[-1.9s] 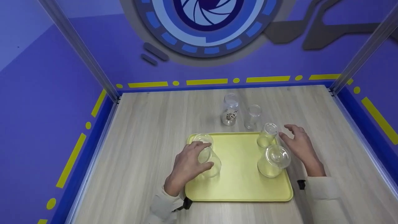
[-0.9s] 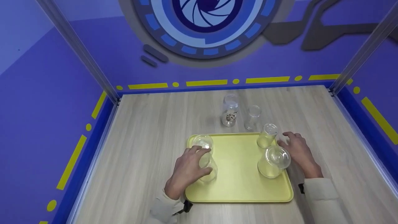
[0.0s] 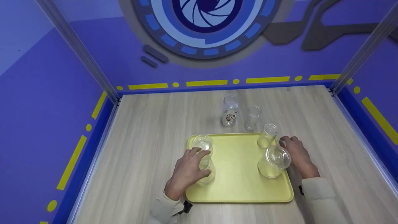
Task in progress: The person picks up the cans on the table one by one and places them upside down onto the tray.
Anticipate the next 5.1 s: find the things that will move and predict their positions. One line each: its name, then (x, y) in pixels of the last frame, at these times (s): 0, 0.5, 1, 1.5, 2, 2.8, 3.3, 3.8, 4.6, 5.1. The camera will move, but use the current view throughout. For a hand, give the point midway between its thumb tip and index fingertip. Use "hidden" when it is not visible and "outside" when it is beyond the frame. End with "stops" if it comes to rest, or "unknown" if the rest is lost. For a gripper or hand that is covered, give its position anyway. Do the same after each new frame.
left hand: (211, 163) (211, 163) (211, 164) (212, 165) (214, 168) (215, 171) (213, 172) (216, 169) (216, 153) (216, 141)

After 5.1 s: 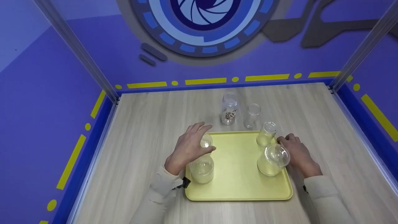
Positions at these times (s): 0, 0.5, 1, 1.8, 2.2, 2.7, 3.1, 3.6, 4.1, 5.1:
left hand: (216, 139) (215, 129) (216, 119) (221, 110) (226, 105) (229, 101) (233, 99) (236, 98) (239, 100) (236, 102)

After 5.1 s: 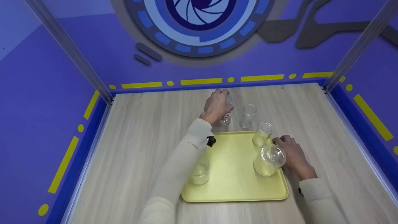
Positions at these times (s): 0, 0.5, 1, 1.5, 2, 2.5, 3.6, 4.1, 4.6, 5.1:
tall clear can with patterned label: (226, 110) (225, 111) (222, 113) (221, 112) (220, 111) (218, 112) (213, 115) (212, 115) (209, 115) (207, 116)
left hand: (233, 102) (230, 103) (224, 103) (221, 102) (217, 103) (212, 104) (199, 112) (194, 113) (190, 114) (186, 116)

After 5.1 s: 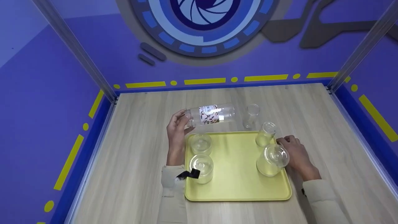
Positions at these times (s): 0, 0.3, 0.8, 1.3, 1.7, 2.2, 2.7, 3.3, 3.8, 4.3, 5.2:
tall clear can with patterned label: (210, 115) (208, 115) (208, 115) (209, 116) (209, 116) (210, 118) (213, 118) (215, 119) (217, 120) (220, 121) (220, 122)
left hand: (189, 115) (187, 116) (187, 116) (187, 117) (187, 117) (189, 117) (191, 118) (193, 117) (195, 118) (198, 119) (198, 120)
right hand: (279, 147) (278, 147) (280, 139) (286, 127) (288, 121) (284, 119) (277, 117) (265, 117) (253, 118) (245, 119) (243, 120)

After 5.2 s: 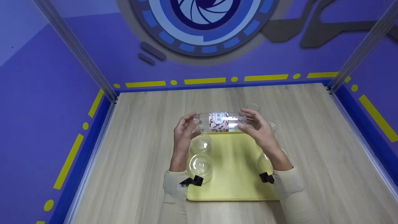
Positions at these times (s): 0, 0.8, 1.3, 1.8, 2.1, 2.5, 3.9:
tall clear can with patterned label: (220, 122) (226, 122) (230, 122) (233, 125) (235, 126) (236, 131) (239, 148)
left hand: (198, 119) (191, 121) (186, 125) (183, 133) (183, 137) (184, 140) (188, 147)
right hand: (242, 120) (249, 120) (252, 120) (255, 122) (255, 122) (252, 126) (242, 141)

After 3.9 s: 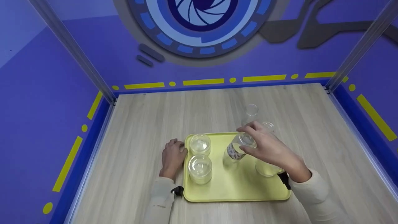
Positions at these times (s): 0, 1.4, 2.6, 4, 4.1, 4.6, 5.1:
tall clear can with patterned label: (238, 148) (235, 158) stops
right hand: (241, 142) (234, 153) (230, 155) (245, 120) (246, 119) (249, 115) (251, 114)

